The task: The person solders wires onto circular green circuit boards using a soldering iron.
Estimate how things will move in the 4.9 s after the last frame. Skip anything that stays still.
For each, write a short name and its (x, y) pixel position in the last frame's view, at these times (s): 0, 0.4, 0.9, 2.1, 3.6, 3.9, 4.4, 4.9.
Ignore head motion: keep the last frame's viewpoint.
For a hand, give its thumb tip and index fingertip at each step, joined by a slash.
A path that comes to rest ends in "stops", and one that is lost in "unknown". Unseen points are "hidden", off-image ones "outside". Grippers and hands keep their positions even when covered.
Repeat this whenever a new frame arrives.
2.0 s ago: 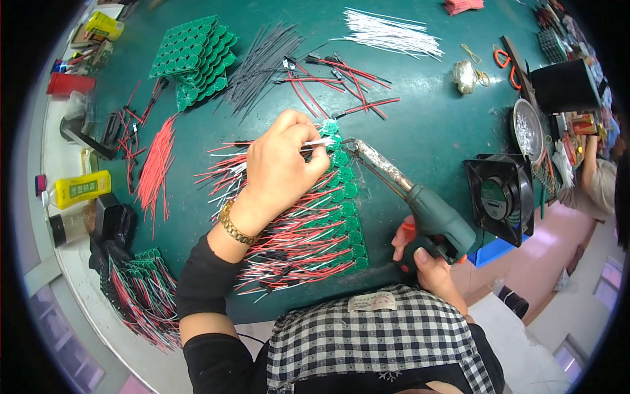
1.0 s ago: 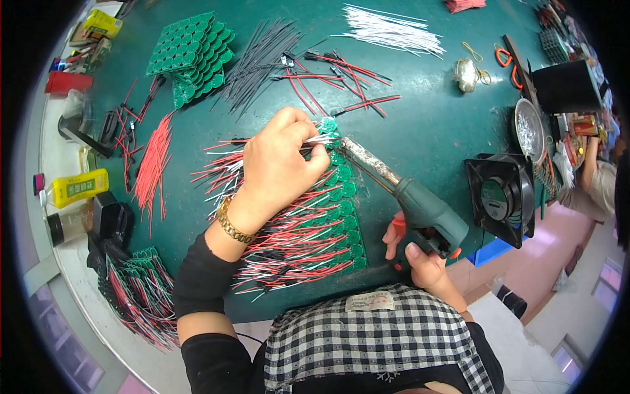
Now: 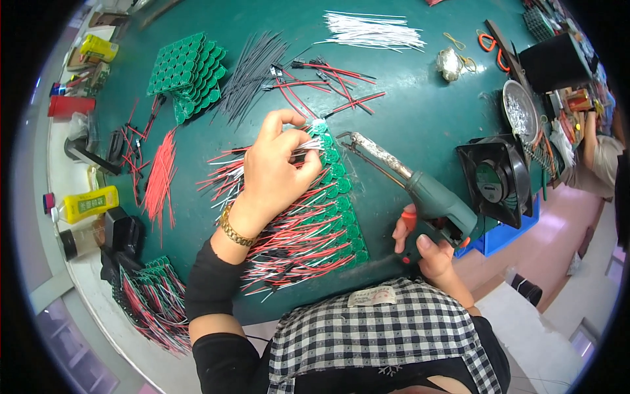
green soldering gun: (423, 189) (413, 205) (401, 208) (424, 220) (402, 221) (410, 221) (406, 220) (423, 211)
small bunch of white wires: (310, 145) (314, 151) (317, 154) (317, 170) stops
left hand: (312, 154)/(306, 149) (314, 162)/(310, 153) (315, 161)/(312, 155) (317, 177)/(313, 166) (314, 180)/(311, 178) stops
right hand: (418, 240)/(405, 206) (407, 252)/(398, 221) (397, 256)/(392, 228) (416, 266)/(409, 233) (397, 265)/(395, 252) (401, 269)/(398, 244) (401, 268)/(398, 239) (413, 263)/(407, 227)

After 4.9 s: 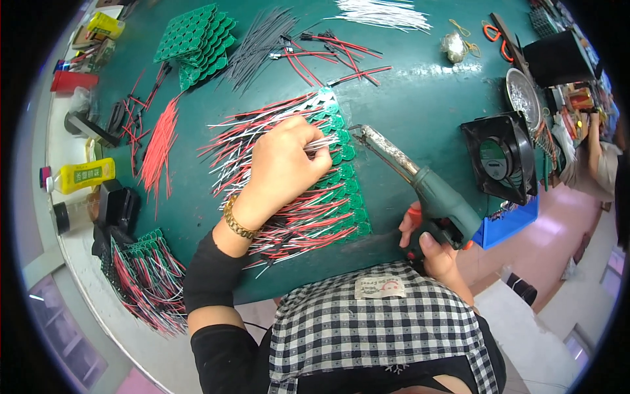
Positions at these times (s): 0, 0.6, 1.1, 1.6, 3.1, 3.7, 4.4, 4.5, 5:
green soldering gun: (428, 185) (414, 188) (422, 188) (460, 203) (462, 221) (449, 218) (421, 220) (417, 218) (412, 222)
small bunch of white wires: (321, 143) (318, 143) (317, 144) (316, 145) (327, 157) (314, 133) (330, 165) (315, 172) (319, 173)
right hand: (418, 238)/(411, 202) (407, 241)/(400, 206) (414, 239)/(408, 204) (447, 259)/(430, 210) (441, 271)/(433, 224) (426, 264)/(425, 226) (407, 264)/(405, 235) (404, 264)/(403, 231) (402, 266)/(400, 236)

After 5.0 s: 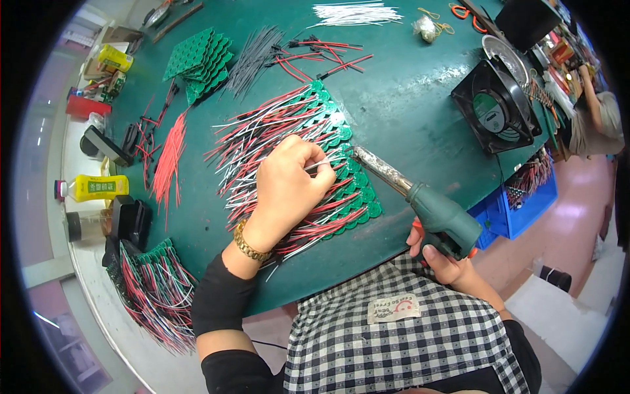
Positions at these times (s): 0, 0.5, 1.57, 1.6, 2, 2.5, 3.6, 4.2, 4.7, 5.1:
green soldering gun: (424, 201) (418, 199) (443, 221) (440, 219) (432, 220) (426, 224) (460, 226) (426, 240) (440, 240) (442, 238)
small bunch of white wires: (321, 163) (322, 161) (323, 160) (320, 157) (328, 170) (331, 175) (339, 172) (328, 190) (331, 190) (333, 189)
left hand: (322, 164)/(319, 163) (322, 162)/(319, 160) (321, 159)/(316, 159) (321, 159)/(315, 159) (331, 172)/(326, 171) (330, 177)/(326, 174) (324, 185)/(328, 175) (327, 194)/(325, 193) stops
right hand: (423, 251)/(415, 220) (416, 247)/(413, 234) (429, 263)/(425, 238) (425, 262)/(422, 237) (417, 260)/(413, 241) (416, 260)/(412, 250) (438, 262)/(435, 238) (414, 270)/(409, 257) (420, 273)/(418, 256) (422, 271)/(420, 249)

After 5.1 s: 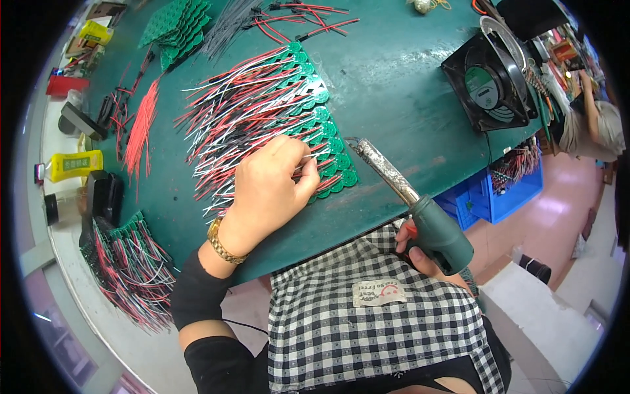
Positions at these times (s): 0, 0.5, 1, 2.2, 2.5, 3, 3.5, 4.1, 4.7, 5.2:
green soldering gun: (426, 214) (430, 225) (419, 225) (425, 199) (424, 196) (438, 211) (416, 239) (413, 240) (444, 218) (444, 202)
small bunch of white wires: (309, 156) (319, 167) (315, 174) hidden hidden hidden hidden hidden hidden hidden
single white wire: hidden hidden hidden hidden outside (318, 138) (309, 190) (311, 190) (311, 190) hidden
left hand: (307, 161)/(303, 160) (314, 172)/(314, 169) (313, 173)/(310, 174) outside outside (296, 143)/(296, 137) (297, 197)/(295, 195) (296, 198)/(295, 197) (297, 201)/(295, 199) outside
right hand: (404, 248)/(402, 225) (414, 260)/(410, 233) (405, 257)/(400, 241) (406, 233)/(405, 216) (403, 229)/(402, 215) (415, 245)/(411, 218) (403, 270)/(396, 249) (405, 262)/(399, 255) (426, 257)/(415, 226) (424, 243)/(420, 208)

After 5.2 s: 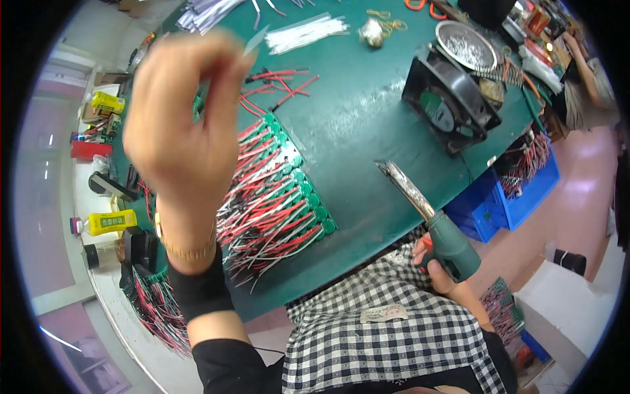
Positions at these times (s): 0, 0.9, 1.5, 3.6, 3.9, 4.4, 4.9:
green soldering gun: (441, 226) (435, 183) (444, 168) (414, 194) (424, 169) (414, 189) (408, 190)
green circuit board panel with red and white wires: (286, 180) (281, 209) (291, 208) stops
red and black wire with connector: (294, 92) (294, 92) (286, 72) (273, 155) (274, 156) stops
left hand: (235, 68)/(232, 58) (257, 179)/(246, 158) (285, 81)/(279, 80) (278, 155)/(272, 156) (277, 158)/(271, 158) (280, 159)/(273, 157) (282, 159)/(276, 159)
right hand: (426, 267)/(421, 235) (430, 234)/(413, 204) (436, 230)/(423, 195) (403, 249)/(397, 237) (391, 235)/(405, 200) (392, 249)/(392, 223) (392, 247)/(389, 235)

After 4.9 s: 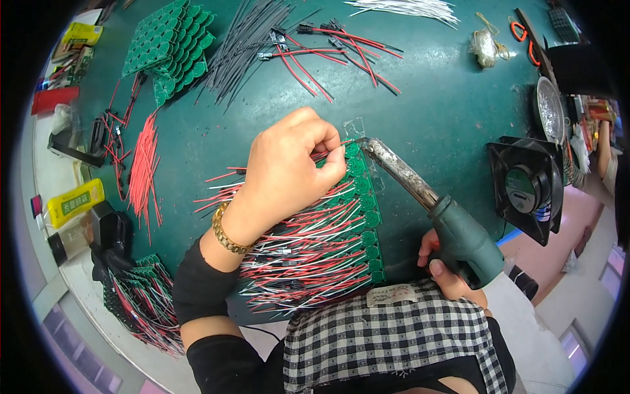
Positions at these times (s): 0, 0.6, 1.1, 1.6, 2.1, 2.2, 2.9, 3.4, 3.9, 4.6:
green soldering gun: (450, 217) (488, 212) (481, 182) (469, 185) (457, 221) (446, 223) (443, 229) (468, 233) (449, 231) (477, 229)
red and black wire with connector: (328, 152) (328, 152) (342, 143) stops
red and black wire with connector: (301, 51) (301, 51) (301, 51) (331, 54) (333, 169) (335, 168) (344, 166) stops
left hand: (334, 152)/(329, 150) (335, 153)/(329, 152) (312, 129)/(308, 124) (316, 55)/(316, 45) (325, 168)/(323, 171) (325, 167)/(322, 170) (333, 167)/(329, 169) (330, 166)/(332, 164) (339, 167)/(336, 171) (341, 167)/(337, 168)
right hand: (426, 262)/(424, 250) (455, 258)/(454, 217) (459, 238)/(454, 200) (447, 241)/(446, 203) (438, 269)/(431, 230) (431, 269)/(425, 252) (426, 272)/(423, 263) (441, 272)/(437, 254) (429, 271)/(427, 261) (442, 274)/(441, 241)

